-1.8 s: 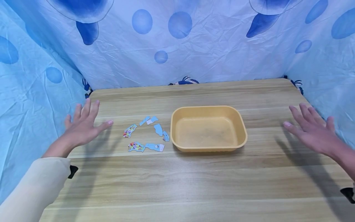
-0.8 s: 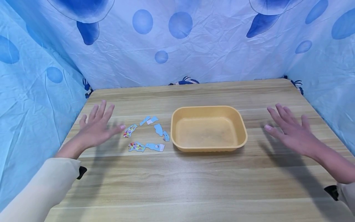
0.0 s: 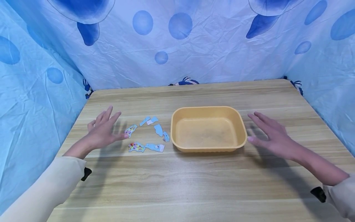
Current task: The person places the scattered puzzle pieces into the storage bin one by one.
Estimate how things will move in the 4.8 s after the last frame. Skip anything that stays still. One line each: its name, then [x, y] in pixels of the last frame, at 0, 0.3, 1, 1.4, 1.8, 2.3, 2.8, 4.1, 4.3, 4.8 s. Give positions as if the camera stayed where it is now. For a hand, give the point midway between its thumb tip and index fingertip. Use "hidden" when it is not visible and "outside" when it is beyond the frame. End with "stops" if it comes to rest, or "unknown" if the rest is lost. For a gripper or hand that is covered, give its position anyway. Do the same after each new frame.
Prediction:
left hand: [120, 124] [120, 125] [122, 127] [124, 128] [126, 129] [126, 128] [127, 130] [126, 135] [126, 135] [130, 129]
right hand: [248, 126] [245, 129] [241, 132] stops

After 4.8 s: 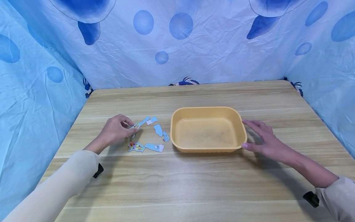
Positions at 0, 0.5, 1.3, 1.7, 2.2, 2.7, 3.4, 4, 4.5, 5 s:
puzzle piece with colorful spots: [135, 129] [138, 125] [149, 120] [157, 115] [172, 111] [181, 112] [191, 111] [195, 117] [193, 129] [193, 129]
left hand: [130, 129] [134, 123] [146, 119] [155, 115] [168, 112] [177, 113] [188, 113] [190, 119] [190, 120] [187, 114]

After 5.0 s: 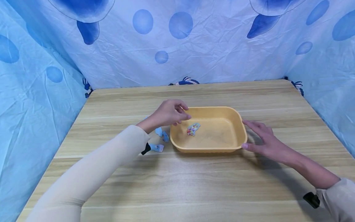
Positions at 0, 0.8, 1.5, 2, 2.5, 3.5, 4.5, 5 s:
left hand: [186, 114] [162, 110] [145, 115] [139, 119] [139, 120] stops

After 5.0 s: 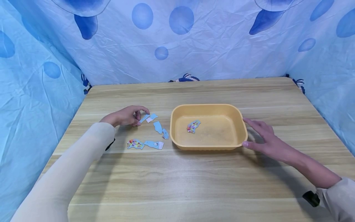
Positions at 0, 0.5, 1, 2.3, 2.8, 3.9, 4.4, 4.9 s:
narrow light blue puzzle piece: [144, 118] [144, 117] [143, 114] [165, 105] [179, 103] [202, 112] [207, 116] [208, 127]
left hand: [140, 120] [140, 119] [139, 116] [162, 105] [176, 104] [200, 114] [204, 119] [207, 121]

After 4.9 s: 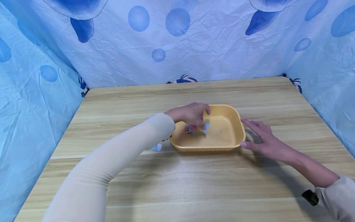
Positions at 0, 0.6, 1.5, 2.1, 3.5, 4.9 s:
left hand: [205, 121] [201, 116] [185, 109] [165, 107] [142, 113] [146, 120]

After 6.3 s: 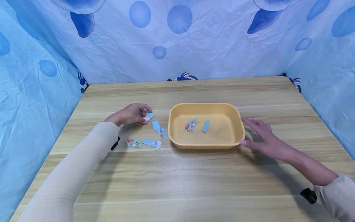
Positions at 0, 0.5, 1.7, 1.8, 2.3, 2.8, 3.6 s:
blue and white puzzle piece: [149, 117] [148, 113] [158, 104] [159, 104] [170, 103] [183, 104] [203, 108]
left hand: [145, 118] [144, 115] [153, 105] [154, 105] [165, 105] [179, 106] [200, 111]

